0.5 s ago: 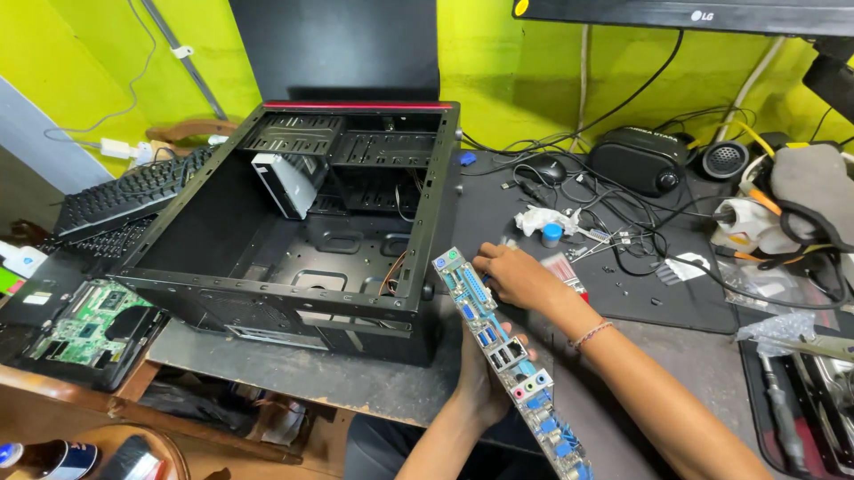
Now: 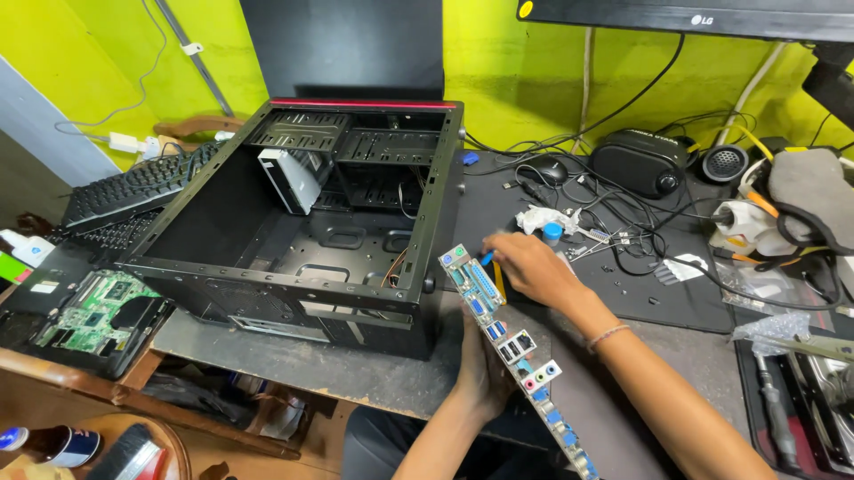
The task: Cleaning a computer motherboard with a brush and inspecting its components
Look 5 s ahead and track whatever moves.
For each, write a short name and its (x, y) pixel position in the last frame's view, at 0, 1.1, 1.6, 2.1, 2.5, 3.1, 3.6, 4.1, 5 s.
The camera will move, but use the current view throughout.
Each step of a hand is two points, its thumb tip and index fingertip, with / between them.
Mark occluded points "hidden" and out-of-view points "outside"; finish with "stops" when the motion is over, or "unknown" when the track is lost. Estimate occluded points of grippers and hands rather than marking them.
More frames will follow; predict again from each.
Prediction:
computer motherboard: (520, 363) (545, 443) outside outside outside outside outside outside outside
blue-handled brush: (491, 256) (572, 311) (491, 412) outside outside outside outside outside outside
left hand: (461, 306)/(521, 306) (473, 373)/(539, 372) (420, 446)/(462, 458) outside/(419, 468) outside outside/(388, 474) outside outside/(378, 458) (373, 477)/outside
right hand: (498, 256)/(485, 250) (583, 297)/(570, 304) (514, 393)/(500, 396) outside outside outside outside outside outside

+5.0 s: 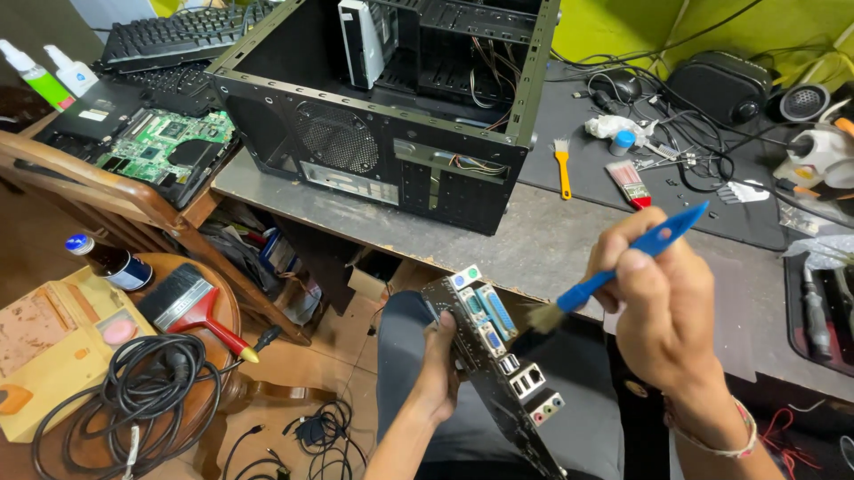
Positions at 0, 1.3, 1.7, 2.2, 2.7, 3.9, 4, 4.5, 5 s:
blue-handled brush: (617, 268) (576, 366) (585, 356) (595, 388) (586, 371) (596, 363) (603, 366) (586, 320) (592, 367)
left hand: (444, 314)/(448, 339) (432, 316)/(454, 316) (449, 325)/(464, 319) (447, 318)/(469, 317) (444, 317)/(467, 315) (446, 318)/(464, 321) (446, 318)/(465, 321) (442, 319)/(453, 311) (440, 314)/(445, 311)
right hand: (630, 252)/(606, 269) (586, 378)/(562, 362) (606, 375)/(577, 360) (607, 397)/(572, 399) (603, 386)/(576, 381) (606, 368)/(572, 373) (614, 371)/(587, 371) (597, 302)/(580, 325) (613, 350)/(585, 368)

